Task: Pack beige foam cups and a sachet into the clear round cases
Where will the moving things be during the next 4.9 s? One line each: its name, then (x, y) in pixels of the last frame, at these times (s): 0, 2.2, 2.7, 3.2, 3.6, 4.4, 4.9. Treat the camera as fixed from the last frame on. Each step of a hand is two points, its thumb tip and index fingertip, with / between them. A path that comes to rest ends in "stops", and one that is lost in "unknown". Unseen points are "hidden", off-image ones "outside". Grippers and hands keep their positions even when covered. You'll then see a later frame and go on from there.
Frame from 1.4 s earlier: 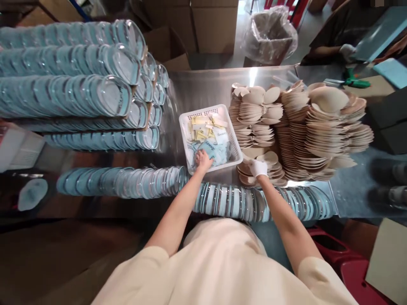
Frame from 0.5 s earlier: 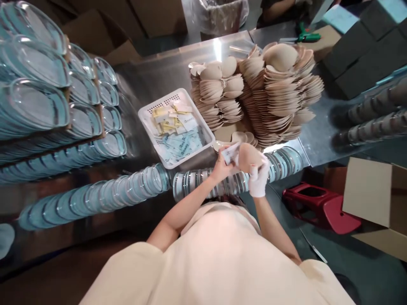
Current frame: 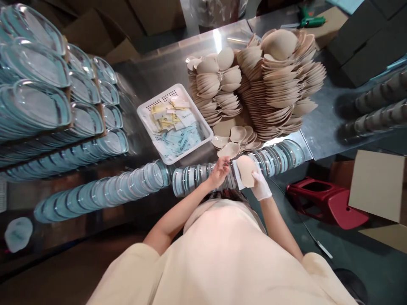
beige foam cup pair: (234, 147) (210, 168) (224, 181) (238, 195) (228, 194) hidden hidden
small white sachet: hidden (177, 142) (217, 158) hidden hidden hidden hidden
left hand: (230, 168)/(233, 162) (183, 143)/(182, 148) (216, 162)/(219, 158) (219, 182)/(219, 179) (217, 181)/(216, 182) (212, 174)/(212, 179) (211, 175)/(210, 182)
right hand: (250, 169)/(247, 161) (213, 187)/(213, 187) unknown

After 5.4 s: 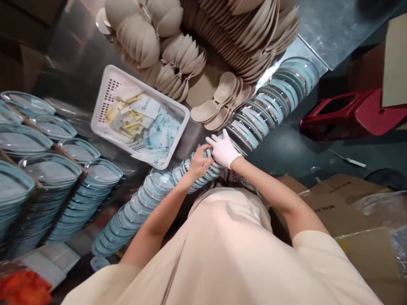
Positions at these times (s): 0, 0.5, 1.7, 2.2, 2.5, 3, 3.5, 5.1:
beige foam cup pair: (216, 101) (216, 101) (216, 98) (189, 155) (199, 140) (232, 163) hidden hidden
beige foam cup pair: hidden hidden hidden (190, 111) (190, 111) (190, 111) (190, 111) (203, 158)
small white sachet: hidden hidden (160, 137) (189, 127) hidden hidden hidden hidden
left hand: (211, 159)/(213, 163) (212, 158)/(214, 163) (169, 137)/(169, 138) (186, 132)/(199, 134) unknown
right hand: (210, 153)/(207, 151) (212, 154)/(210, 152) (203, 115)/(209, 115) (197, 167)/(202, 160) (198, 143)/(201, 134) (231, 162)/(232, 144) (209, 160)/(203, 154) (215, 161)/(215, 147)

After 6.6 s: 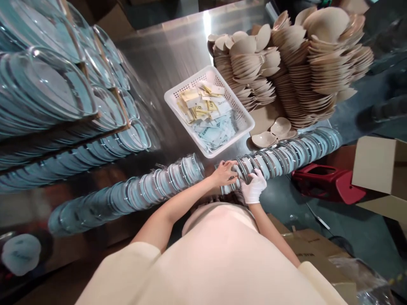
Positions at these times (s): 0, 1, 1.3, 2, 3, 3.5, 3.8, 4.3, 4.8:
beige foam cup pair: (272, 134) (273, 134) (272, 133) (263, 170) (236, 189) hidden hidden hidden hidden
left hand: (236, 177)/(236, 177) (237, 178)/(238, 177) (235, 161)/(234, 157) (244, 145)/(241, 148) (220, 188)/(230, 171) (219, 186)/(229, 168) (220, 185)/(228, 169) (222, 194)/(210, 177) (251, 193)/(238, 179)
right hand: (242, 179)/(248, 176) (265, 147)/(262, 144) (258, 139)/(263, 142) (274, 191)/(274, 192) (237, 193)/(236, 181) (226, 183)/(227, 178) (227, 188)/(225, 189) (270, 198)/(266, 194) (290, 186)/(284, 185)

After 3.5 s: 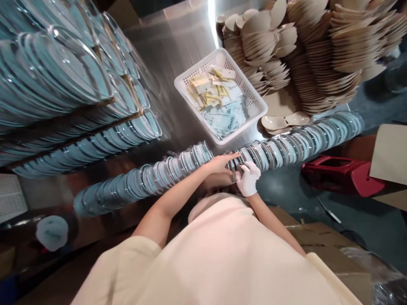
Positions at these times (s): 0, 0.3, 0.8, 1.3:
left hand: (230, 173)/(240, 154) (232, 172)/(239, 156) (234, 180)/(221, 163) (263, 180)/(250, 165)
right hand: (237, 171)/(237, 166) (237, 176)/(236, 177) (282, 185)/(278, 181) (304, 174)/(297, 173)

